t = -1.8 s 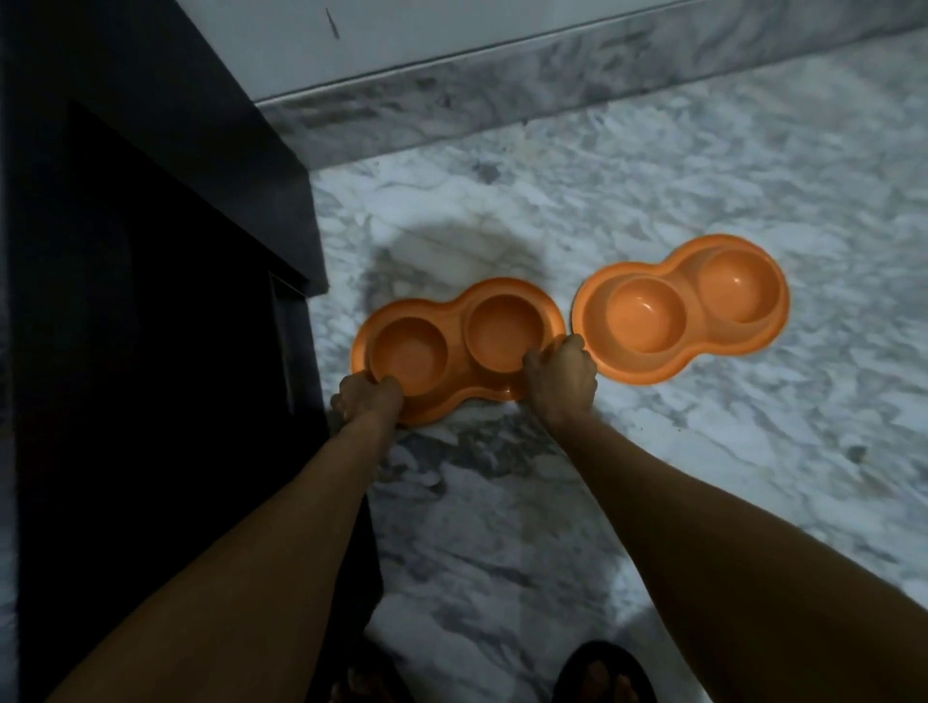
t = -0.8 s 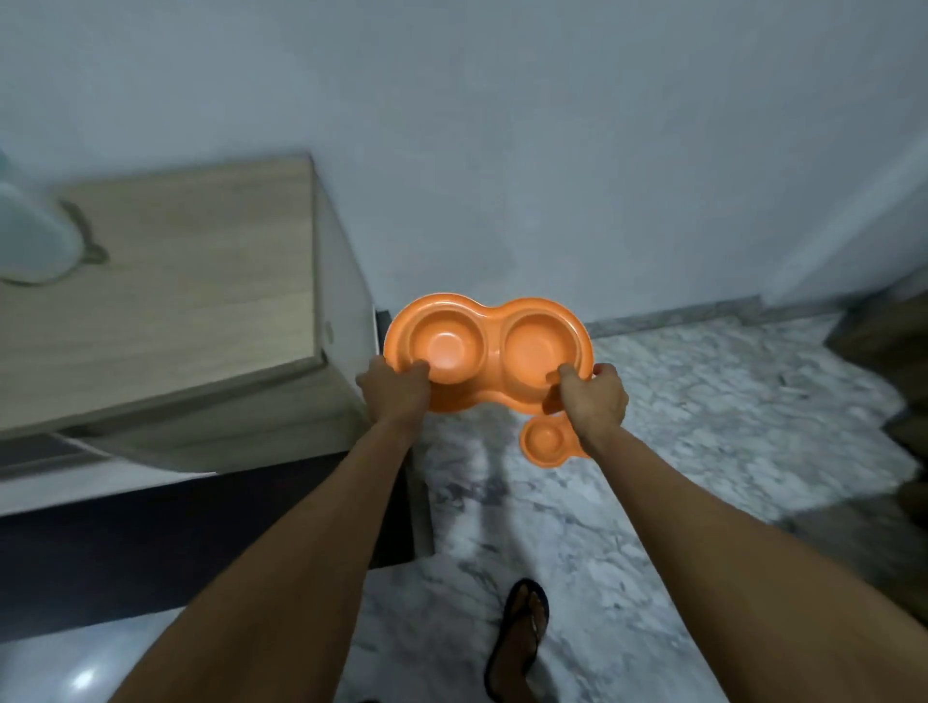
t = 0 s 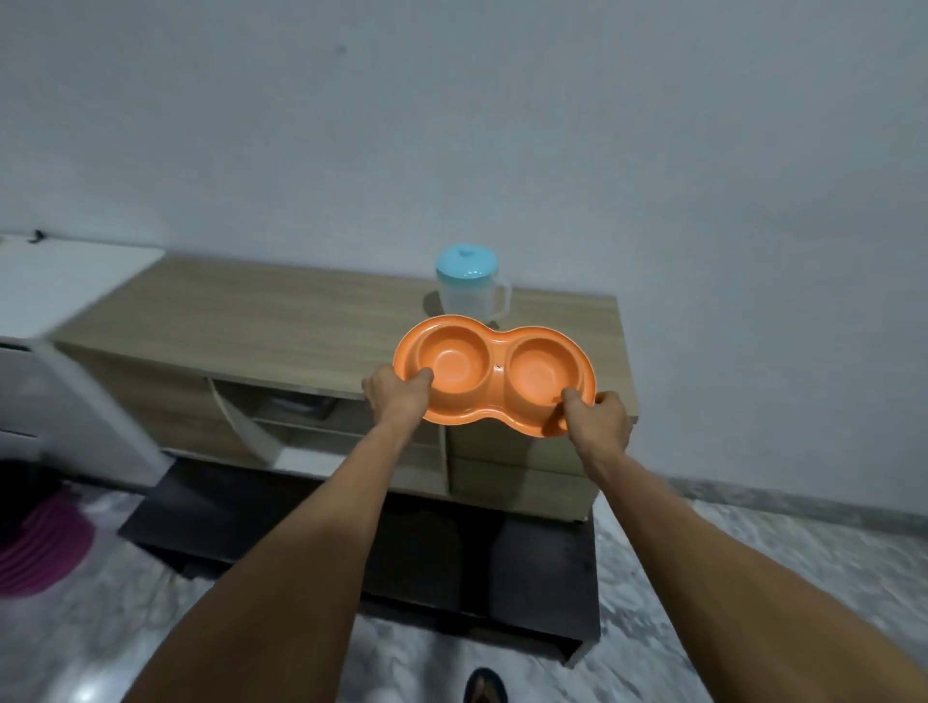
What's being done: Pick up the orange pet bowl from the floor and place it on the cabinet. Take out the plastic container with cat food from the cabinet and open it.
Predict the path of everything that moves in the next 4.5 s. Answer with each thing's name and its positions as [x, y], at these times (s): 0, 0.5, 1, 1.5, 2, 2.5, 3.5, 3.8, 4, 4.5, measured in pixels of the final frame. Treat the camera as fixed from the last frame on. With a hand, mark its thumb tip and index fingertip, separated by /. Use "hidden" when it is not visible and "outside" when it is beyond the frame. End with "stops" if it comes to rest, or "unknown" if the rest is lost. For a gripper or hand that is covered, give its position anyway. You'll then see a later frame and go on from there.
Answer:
orange double pet bowl: [496, 374] [367, 325] stops
clear plastic food container: [302, 404] [302, 404] [302, 404] [302, 404] [302, 404] [302, 404] [291, 403] [266, 434] [231, 443] [141, 345]
clear container lid with label: hidden hidden hidden hidden hidden hidden [302, 390] [284, 424] [258, 433] [200, 339]
left hand: [429, 368]/[412, 376] [305, 319]/[292, 334] [316, 321]/[306, 340] [321, 314]/[308, 336] [249, 343]/[253, 363] [207, 414]/[219, 422] [272, 397]/[272, 398] [252, 428]/[265, 433] [218, 439]/[233, 444] [156, 345]/[170, 355]
right hand: [568, 385]/[584, 399] [420, 326]/[440, 338] [406, 330]/[424, 348] [408, 327]/[423, 348] [361, 359]/[380, 371] [311, 428]/[322, 436] [322, 402]/[332, 400] [308, 432]/[314, 430] [285, 445]/[294, 442] [232, 350]/[241, 349]

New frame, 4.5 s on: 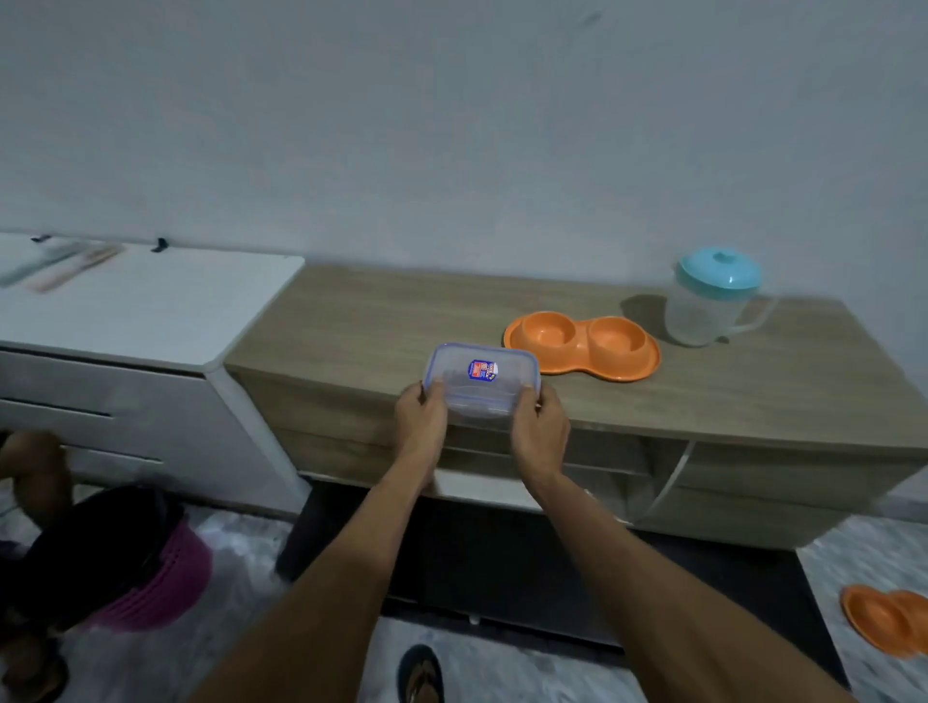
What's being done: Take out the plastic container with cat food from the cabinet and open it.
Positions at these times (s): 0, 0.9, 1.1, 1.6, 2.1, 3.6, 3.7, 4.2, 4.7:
clear plastic food container: [481, 391] [442, 319] [444, 323] stops
clear container lid with label: [483, 373] [444, 308] [445, 311] [446, 314] [445, 311] [433, 327] [449, 308] [457, 269] [460, 289]
left hand: [438, 382]/[451, 393] [411, 311]/[418, 317] [403, 286]/[407, 306] [412, 283]/[411, 306] [408, 280]/[393, 303] [399, 309]/[398, 330] [413, 296]/[409, 307] [422, 262]/[422, 250] [440, 276]/[435, 302]
right hand: [528, 386]/[520, 382] [479, 318]/[472, 323] [490, 307]/[485, 322] [479, 297]/[487, 318] [480, 296]/[500, 300] [473, 326]/[478, 344] [490, 317]/[493, 330] [498, 268]/[494, 271] [493, 293]/[506, 293]

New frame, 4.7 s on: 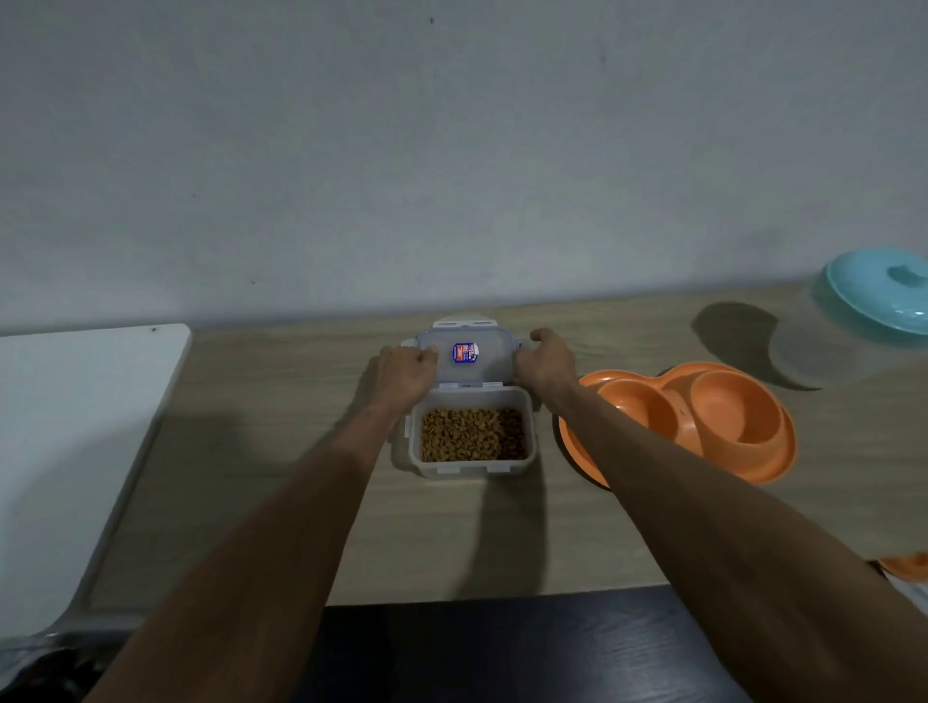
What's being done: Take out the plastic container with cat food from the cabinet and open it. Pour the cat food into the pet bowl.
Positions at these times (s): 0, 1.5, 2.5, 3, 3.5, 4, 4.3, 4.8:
clear plastic food container: [471, 433] [704, 365] [738, 381] [733, 383] [740, 383] [743, 382] [732, 362] [611, 321]
left hand: [432, 341]/[427, 375] [605, 450]/[556, 404] [618, 483]/[575, 417] [618, 481]/[574, 414] [618, 482]/[573, 416] [622, 484]/[574, 416] stops
right hand: [520, 352]/[531, 341] [749, 350]/[766, 358] [734, 374]/[784, 374] [728, 376]/[780, 374] [737, 378]/[789, 374] [756, 370]/[799, 374] [784, 341]/[799, 353] [658, 296]/[650, 316]

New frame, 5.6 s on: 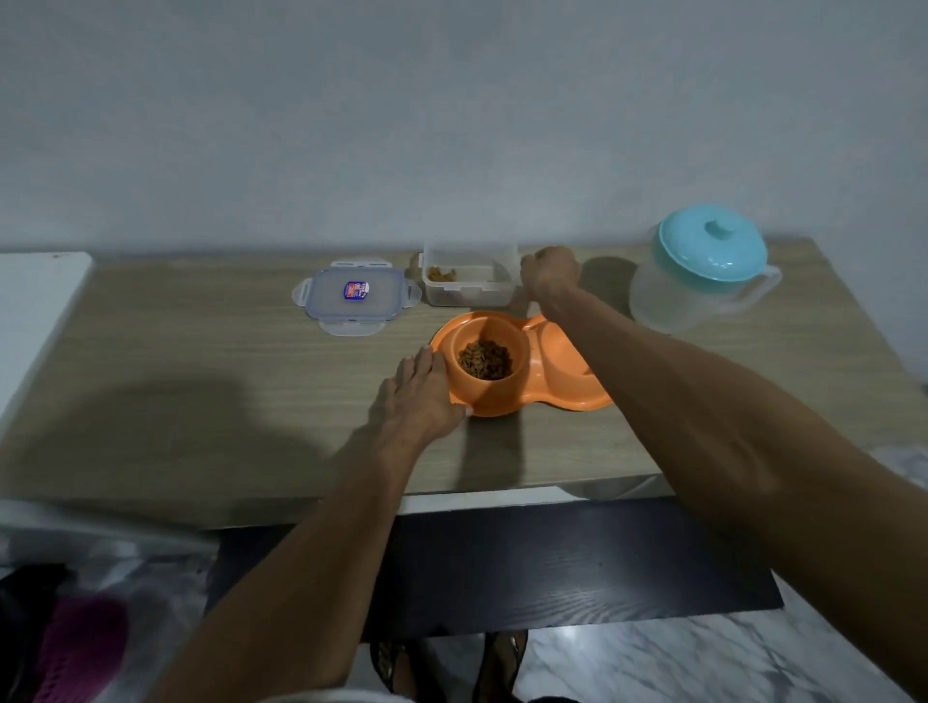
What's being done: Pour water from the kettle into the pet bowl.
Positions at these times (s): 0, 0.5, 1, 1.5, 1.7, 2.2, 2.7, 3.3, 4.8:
clear pitcher with blue lid: [697, 268] [697, 268] [687, 271] [674, 271] [668, 279] [666, 287] stops
left hand: [469, 409]/[439, 349] [567, 381]/[526, 312] [602, 382]/[542, 319] [598, 389]/[535, 323] stops
right hand: [530, 261]/[525, 275] [720, 196]/[706, 202] [776, 256]/[738, 275] [735, 221]/[748, 254] [713, 217]/[728, 253] [684, 214]/[711, 251] [679, 210]/[707, 253] [681, 205]/[698, 249] [674, 206]/[701, 246]

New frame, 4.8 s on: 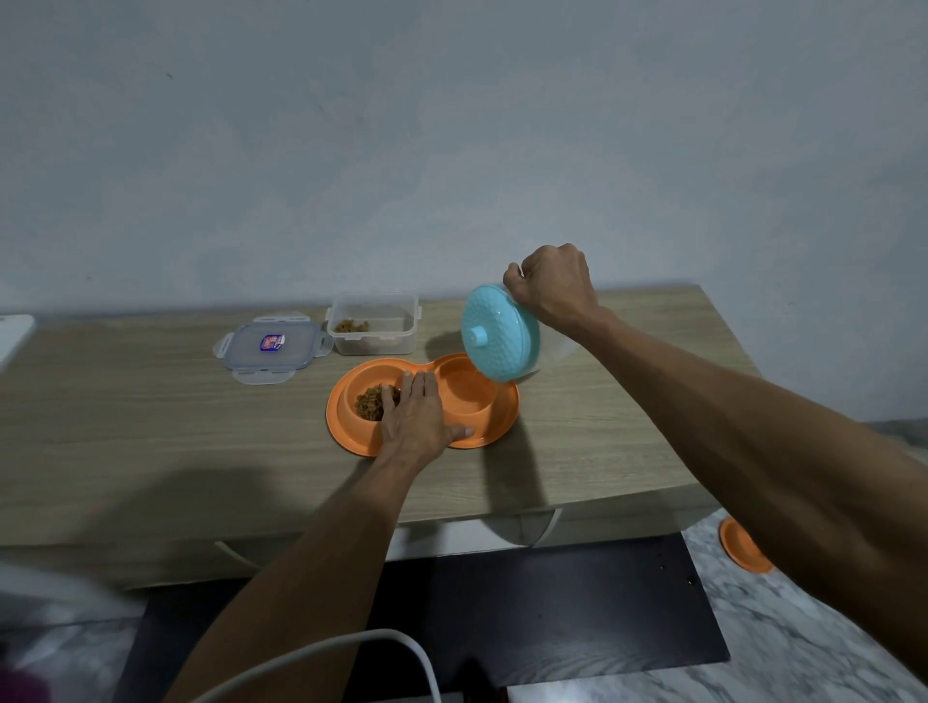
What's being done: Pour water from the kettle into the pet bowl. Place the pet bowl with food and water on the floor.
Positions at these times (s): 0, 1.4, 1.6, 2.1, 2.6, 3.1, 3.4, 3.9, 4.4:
orange double pet bowl: [422, 404] [422, 404] [422, 404] [423, 401] [429, 413] [557, 436] [753, 492] outside outside
clear pitcher with blue lid: [518, 332] [541, 313] [542, 316] [542, 316] [542, 316] [542, 316] [542, 316] [542, 316] hidden
left hand: [473, 427]/[428, 366] [470, 424]/[427, 366] [471, 419]/[422, 364] [373, 392]/[325, 397] [365, 408]/[351, 424] [494, 412]/[470, 416] [679, 456]/[630, 447] outside/[905, 521] outside
right hand: [517, 260]/[540, 294] [589, 289]/[590, 304] [621, 292]/[600, 311] [505, 375]/[544, 389] [489, 407]/[521, 423] [635, 450]/[659, 475] [881, 535]/[889, 566] outside outside

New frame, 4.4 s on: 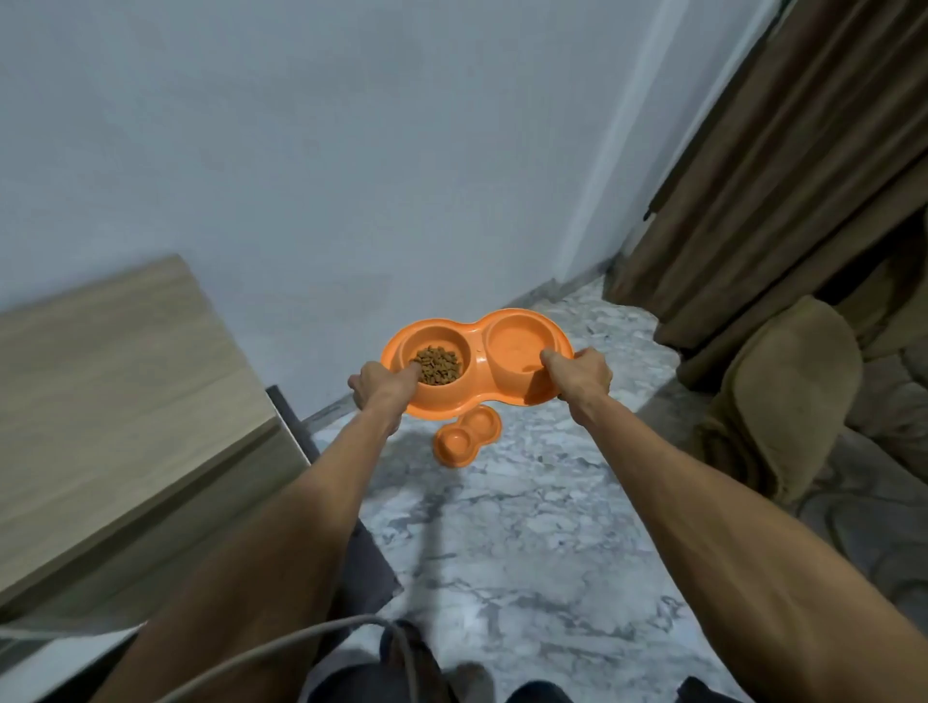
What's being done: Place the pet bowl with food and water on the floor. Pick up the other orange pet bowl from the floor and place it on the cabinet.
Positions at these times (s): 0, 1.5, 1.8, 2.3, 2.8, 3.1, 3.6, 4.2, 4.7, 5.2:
orange double pet bowl: [477, 362] [403, 484] [403, 484] [403, 484] [403, 484] [403, 484] [403, 484] [403, 484] [403, 484] hidden
orange double pet bowl: [467, 436] [467, 436] [467, 436] [467, 436] [468, 432] [469, 434] [467, 389] [437, 323] [165, 479] outside
left hand: [419, 362]/[396, 381] [377, 505]/[369, 511] [378, 505]/[372, 508] [393, 469]/[378, 475] [463, 448]/[446, 469] [457, 451]/[446, 466] [451, 398]/[437, 422] [411, 348]/[397, 372] [48, 581]/[27, 619] outside
right hand: [541, 348]/[564, 361] [427, 471]/[436, 469] [426, 473]/[435, 472] [447, 446]/[453, 445] [489, 423]/[505, 422] [493, 425]/[504, 426] [498, 382]/[511, 383] [492, 305]/[506, 303] [263, 441]/[308, 416] outside

